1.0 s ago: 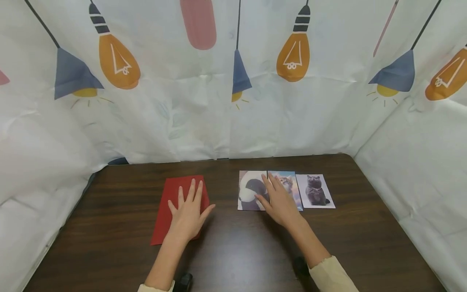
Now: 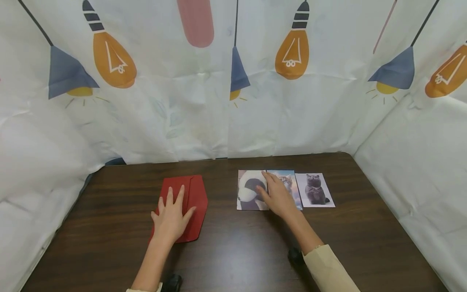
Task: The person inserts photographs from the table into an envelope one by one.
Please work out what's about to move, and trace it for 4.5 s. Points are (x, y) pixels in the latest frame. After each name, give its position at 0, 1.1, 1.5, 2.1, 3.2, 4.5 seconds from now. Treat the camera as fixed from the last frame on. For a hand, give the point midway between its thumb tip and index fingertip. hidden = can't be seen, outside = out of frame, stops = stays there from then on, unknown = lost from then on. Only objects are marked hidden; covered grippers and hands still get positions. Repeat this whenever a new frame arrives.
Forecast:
left hand: (179, 200) (172, 202) (172, 202) (171, 201) (167, 199) (170, 197)
right hand: (253, 181) (256, 174) (256, 172) stops

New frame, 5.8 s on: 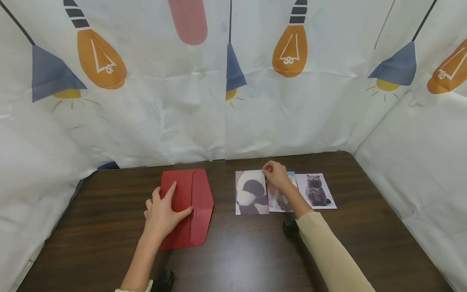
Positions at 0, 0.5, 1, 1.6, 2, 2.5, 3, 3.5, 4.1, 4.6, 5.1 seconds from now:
red envelope: (184, 208) (187, 204) (188, 200) (193, 194) (195, 189) (197, 187) (198, 185) (201, 184) (204, 185) stops
panda photograph: (252, 192) (252, 192) (251, 192) (250, 190) (250, 189) (249, 189) (246, 189) (245, 189) (242, 189) (239, 190) (238, 189)
left hand: (173, 198) (176, 193) (178, 190) (183, 185) (185, 180) (188, 178) (189, 177) (192, 176) (197, 177) (198, 177) (202, 177)
right hand: (256, 171) (257, 170) (257, 169) (257, 167) (258, 166) (258, 166) (256, 166) (255, 165) (252, 165) (250, 165) (248, 165)

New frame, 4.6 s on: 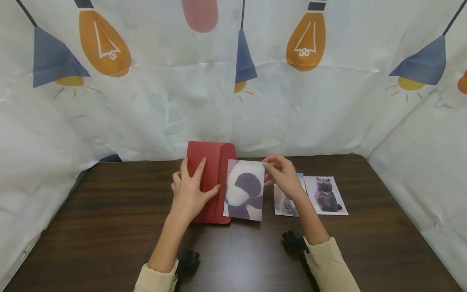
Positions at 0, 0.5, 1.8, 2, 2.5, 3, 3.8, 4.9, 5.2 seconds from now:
red envelope: (209, 182) (212, 183) (215, 181) (217, 182) (218, 182) (221, 183) stops
left hand: (202, 175) (206, 175) (209, 175) (210, 175) (212, 175) (214, 175) (217, 177) stops
right hand: (257, 164) (255, 164) (253, 162) (253, 162) (252, 163) (249, 164) (245, 164) (242, 166) (241, 165)

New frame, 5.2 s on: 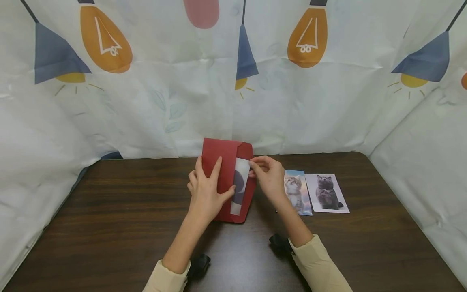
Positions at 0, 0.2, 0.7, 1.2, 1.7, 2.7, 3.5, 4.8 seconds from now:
right hand: (242, 163) (241, 163) (240, 164) (239, 164) (237, 166) (236, 167) (237, 166) (252, 161)

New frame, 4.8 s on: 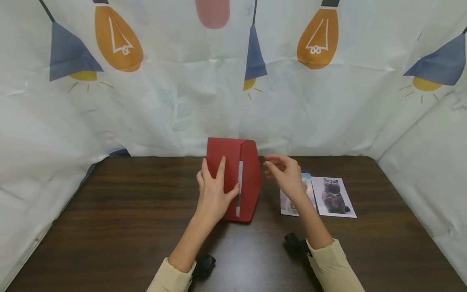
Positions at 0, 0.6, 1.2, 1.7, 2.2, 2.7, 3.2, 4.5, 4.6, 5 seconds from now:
right hand: (258, 161) (270, 163) (275, 163) (279, 161) (283, 161) (289, 161) (294, 162) (303, 167) (304, 168) (306, 171)

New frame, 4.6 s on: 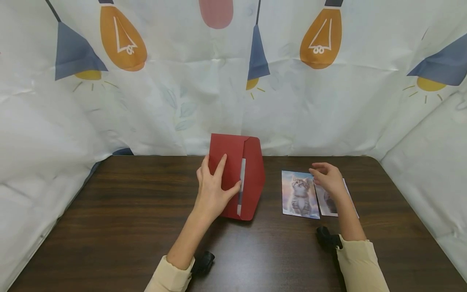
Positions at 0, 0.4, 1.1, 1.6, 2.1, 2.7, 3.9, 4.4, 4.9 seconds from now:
tabby kitten photograph with pastel sky: (300, 194) (300, 194) (300, 194) (299, 195) (297, 196) (296, 196) (293, 194) (291, 192) (289, 190)
right hand: (306, 168) (308, 171) (307, 178) (306, 178) (305, 175) (304, 172) (302, 168) stops

